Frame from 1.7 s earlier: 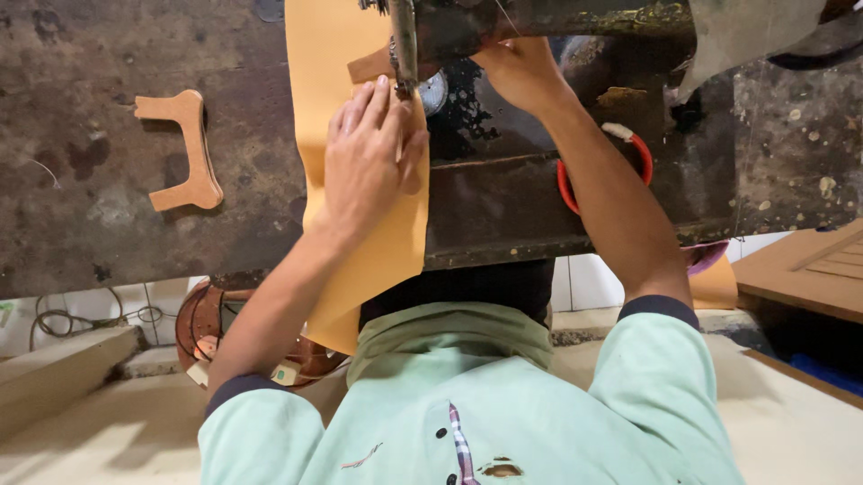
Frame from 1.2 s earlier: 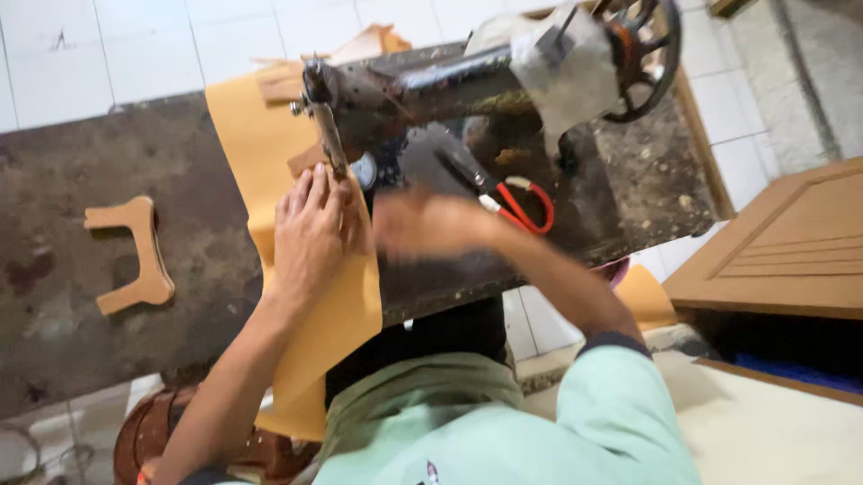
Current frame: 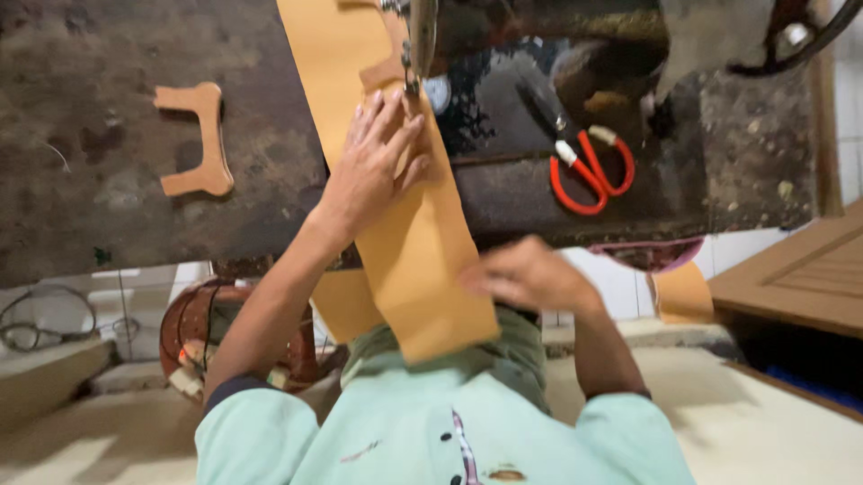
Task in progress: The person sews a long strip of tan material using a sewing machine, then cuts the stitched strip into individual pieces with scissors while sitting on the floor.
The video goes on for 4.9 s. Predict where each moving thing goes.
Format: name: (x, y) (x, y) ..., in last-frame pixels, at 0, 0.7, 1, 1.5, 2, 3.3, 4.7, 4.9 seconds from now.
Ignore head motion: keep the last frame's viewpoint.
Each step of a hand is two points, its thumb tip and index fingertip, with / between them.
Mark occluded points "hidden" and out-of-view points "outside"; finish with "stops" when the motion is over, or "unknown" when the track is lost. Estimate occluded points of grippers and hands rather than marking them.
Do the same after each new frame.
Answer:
long tan material strip: (411, 216) (411, 205) (414, 202) (411, 196) (408, 193) (390, 187) (413, 208) (412, 208)
U-shaped brown leather piece: (415, 135) (410, 124) (409, 123) (414, 122) (414, 113) (412, 105) (409, 125) (411, 123)
black sewing machine handwheel: (796, 16) (796, 16) (796, 16) (796, 16) (796, 16) (814, 10) hidden (799, 28)
left hand: (422, 159)/(417, 120) (423, 164)/(410, 117) (425, 161)/(410, 114) (422, 159)/(410, 109) (422, 142)/(405, 100) (406, 115)/(390, 102) (420, 167)/(411, 133) (420, 163)/(411, 130)
right hand: (468, 285)/(455, 269) (448, 221)/(449, 208) (447, 139)/(442, 113) (443, 120)/(428, 97) (447, 120)/(432, 96) outside unknown

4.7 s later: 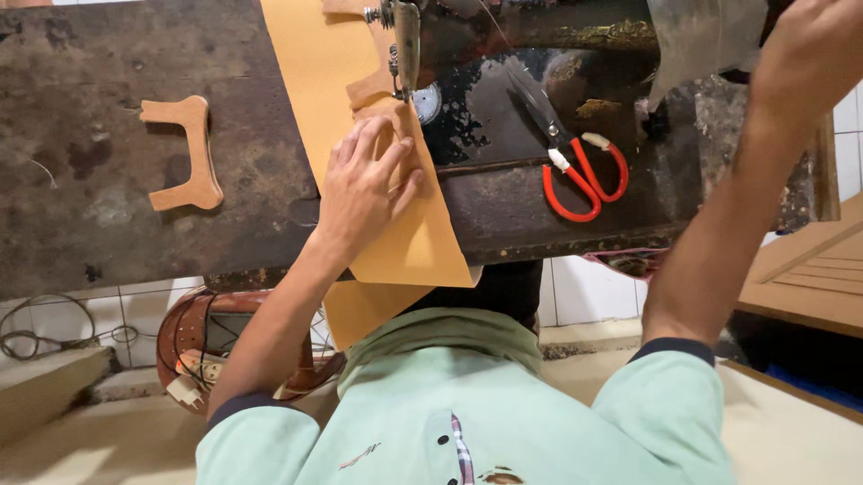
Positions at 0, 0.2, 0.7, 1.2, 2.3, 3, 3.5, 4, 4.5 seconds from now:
long tan material strip: (411, 216) (410, 216) (422, 214) (418, 215) (411, 213) (391, 206) (389, 207) (371, 197) (368, 192)
U-shaped brown leather piece: (405, 135) (406, 134) (413, 134) (408, 130) (414, 130) (409, 115) (407, 100) (398, 85) (396, 80)
left hand: (417, 175)/(407, 143) (417, 172)/(407, 140) (427, 173)/(411, 136) (423, 172)/(408, 132) (418, 154)/(408, 115) (401, 135)/(382, 123) (397, 128)/(382, 91) (378, 117)/(393, 92) (379, 105)/(391, 85)

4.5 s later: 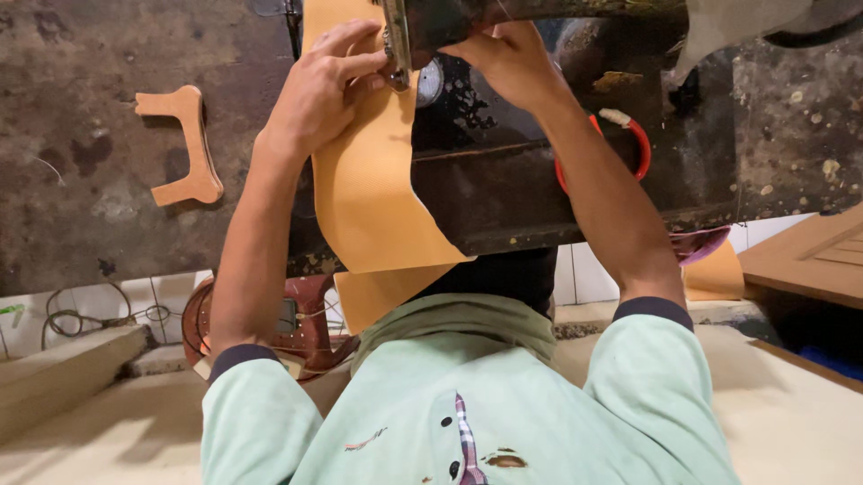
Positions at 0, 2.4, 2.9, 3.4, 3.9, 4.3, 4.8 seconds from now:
long tan material strip: (368, 175) (392, 165) (392, 165) (377, 218) (384, 223) (394, 227) (388, 223)
U-shaped brown leather piece: (194, 143) (201, 136) (192, 133) (417, 161) (418, 146) (419, 140) (413, 137)
black sewing machine handwheel: (816, 11) (816, 11) (816, 11) (816, 11) (816, 11) (816, 11) outside
left hand: (375, 83)/(386, 60) (229, 116)/(216, 86) (117, 112)/(122, 100) (393, 139)/(394, 116) (386, 128)/(396, 109) (429, 135)/(410, 108) (421, 130)/(406, 104)
right hand: (456, 47)/(453, 52) outside (465, 57)/(465, 76) (417, 285)/(426, 278) (419, 286)/(425, 274) (438, 293)/(435, 272) outside

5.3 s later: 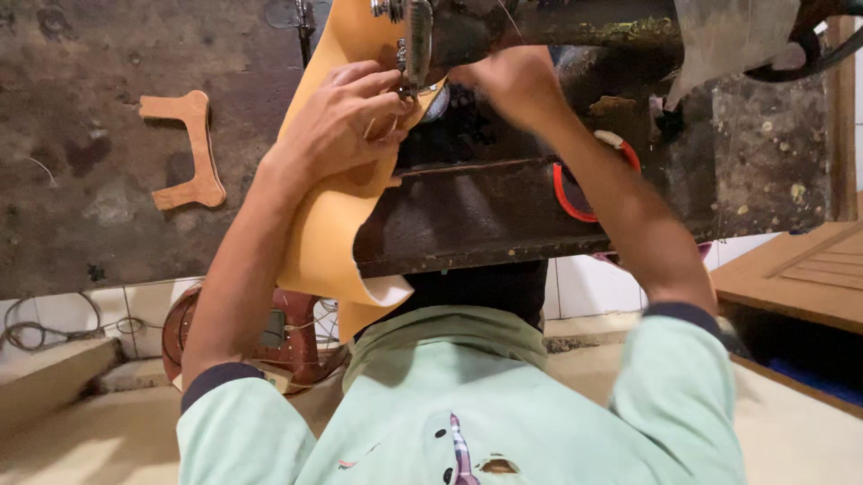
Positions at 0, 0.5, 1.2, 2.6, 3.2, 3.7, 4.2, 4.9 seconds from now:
long tan material strip: (330, 209) (312, 210) (315, 203) (387, 225) (405, 227) (415, 225) (394, 208) (392, 203)
U-shaped brown leather piece: (394, 139) (377, 136) (376, 140) (415, 140) (420, 142) (421, 138) (417, 123) (413, 100)
left hand: (402, 134)/(402, 106) (381, 131)/(395, 108) (386, 133)/(395, 106) (425, 141)/(405, 108) (409, 163)/(412, 129) (428, 172)/(417, 131) (415, 156)/(402, 115) (403, 129)/(390, 89)
right hand: (468, 69)/(472, 66) (477, 63)/(490, 78) (477, 64)/(474, 79) (398, 325)/(395, 294) (443, 313)/(445, 305) (467, 158)/(458, 133) (448, 137)/(429, 108) (448, 131)/(432, 110)

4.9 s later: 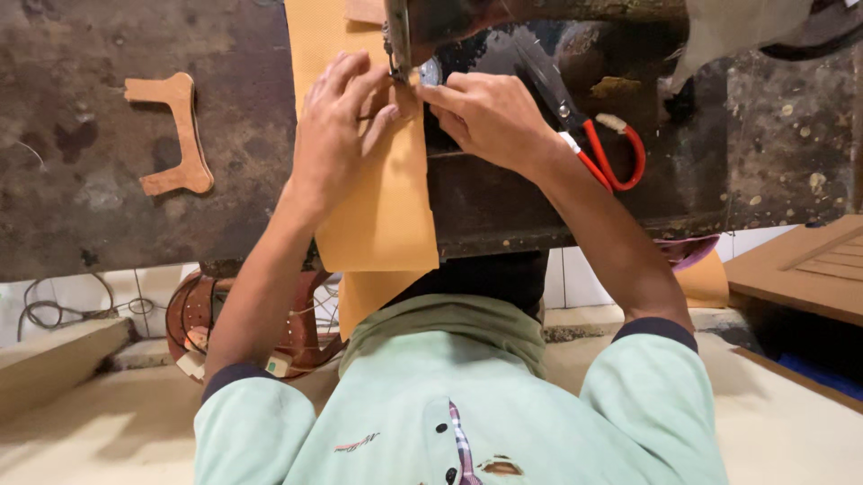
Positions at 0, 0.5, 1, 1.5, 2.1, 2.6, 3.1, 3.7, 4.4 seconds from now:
long tan material strip: (382, 189) (353, 180) (364, 185) (391, 195) (395, 193) (387, 188) (379, 161) (372, 155) (393, 215)
U-shaped brown leather piece: (402, 81) (395, 58) (383, 56) (361, 52) (360, 52) (358, 44) (382, 32) stops
U-shaped brown leather piece: (186, 132) (186, 132) (186, 132) (186, 132) (186, 132) (186, 132) (186, 132) (148, 110) (420, 148)
black sewing machine handwheel: (816, 13) (816, 13) (816, 13) (816, 13) (816, 13) outside outside outside outside
left hand: (393, 111)/(379, 69) (379, 89)/(388, 64) (381, 85)/(380, 61) (393, 105)/(377, 90) (394, 110)/(380, 85) (391, 100)/(377, 72) (333, 91)/(314, 44) (81, 87)/(83, 58) (389, 131)/(395, 105)
right hand: (438, 113)/(421, 91) (456, 44)/(474, 69) (451, 41)/(456, 67) (447, 45)/(444, 52) (445, 37)/(472, 71) unknown

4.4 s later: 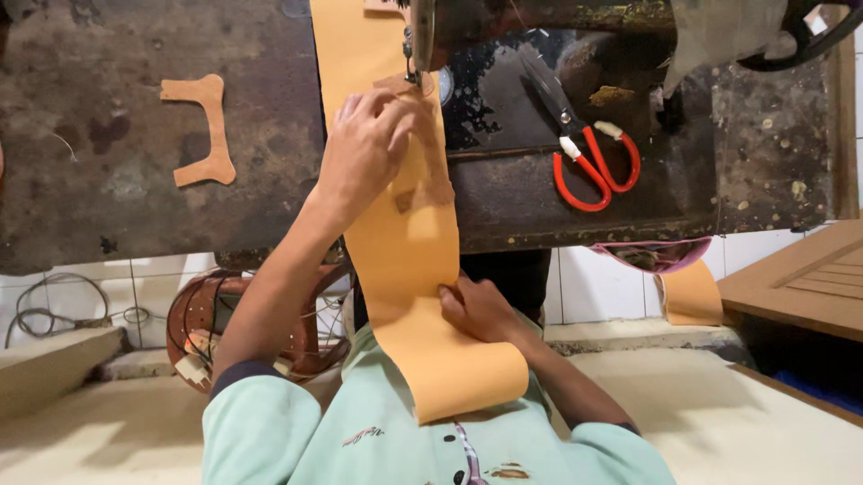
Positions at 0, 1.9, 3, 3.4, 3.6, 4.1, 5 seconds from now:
long tan material strip: (401, 216) (385, 218) (323, 201) (313, 191) (313, 189) (330, 195) (423, 204)
U-shaped brown leather piece: (411, 51) (411, 51) hidden hidden hidden hidden (423, 37)
U-shaped brown leather piece: (431, 148) (417, 136) (388, 127) (390, 131) (390, 131) (397, 138) (449, 127)
black sewing machine handwheel: (802, 16) (797, 28) (814, 36) stops
left hand: (402, 133)/(410, 108) (429, 123)/(418, 99) (393, 121)/(405, 101) (395, 123)/(406, 101) (392, 128)/(405, 106) (414, 127)/(407, 106) (455, 131)/(433, 95)
right hand: (444, 293)/(442, 275) (837, 10)/(824, 25) (501, 40)/(500, 44) (486, 44)/(481, 55) (481, 45)/(477, 55) (482, 62)/(487, 77) (441, 304)/(443, 271)

